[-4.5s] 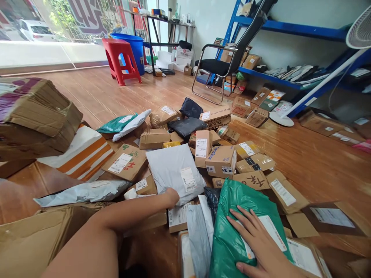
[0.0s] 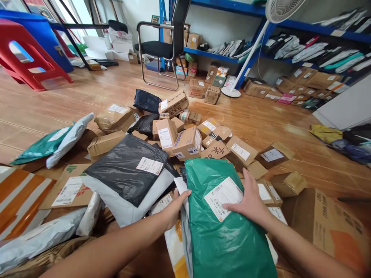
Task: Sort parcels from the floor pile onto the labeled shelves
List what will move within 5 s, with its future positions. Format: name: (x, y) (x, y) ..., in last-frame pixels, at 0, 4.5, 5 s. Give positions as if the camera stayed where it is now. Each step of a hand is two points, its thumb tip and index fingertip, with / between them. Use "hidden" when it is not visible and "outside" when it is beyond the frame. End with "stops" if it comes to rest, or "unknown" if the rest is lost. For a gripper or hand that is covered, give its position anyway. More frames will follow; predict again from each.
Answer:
large green mailer bag: (226, 220) hidden outside
black mailer bag with white label: (130, 168) hidden outside
crumpled pale grey mailer bag: (185, 220) hidden outside

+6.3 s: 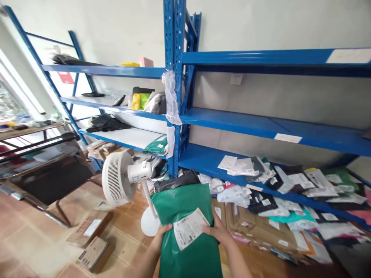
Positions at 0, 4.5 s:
large green mailer bag: (185, 230) (135, 134)
black mailer bag with white label: (177, 181) (146, 132)
left hand: (172, 224)/(177, 215) (139, 133)/(141, 133)
right hand: (203, 228)/(204, 200) (140, 133)/(147, 130)

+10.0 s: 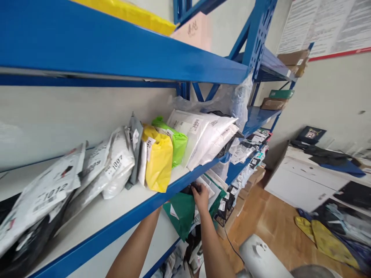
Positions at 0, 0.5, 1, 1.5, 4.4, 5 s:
large green mailer bag: (181, 212) (179, 217) (164, 233) (164, 233) hidden hidden
black mailer bag with white label: (188, 189) (190, 197) (156, 247) hidden hidden hidden
white printed mailer marked 1012: (43, 193) (43, 193) (43, 193) (59, 192) hidden hidden
right hand: (193, 188)/(195, 187) (193, 204)/(200, 198) (74, 222)/(13, 213) (77, 211)/(70, 192) unknown

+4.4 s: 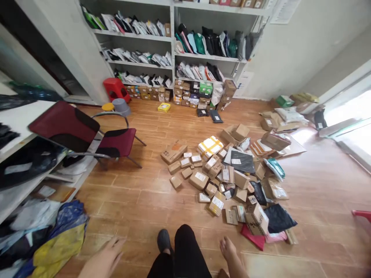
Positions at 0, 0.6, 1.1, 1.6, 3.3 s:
small square cardboard box: (187, 172) (187, 172) (187, 171) (183, 163) hidden
cardboard box with white label: (177, 181) (177, 181) (177, 181) (177, 181) (180, 167)

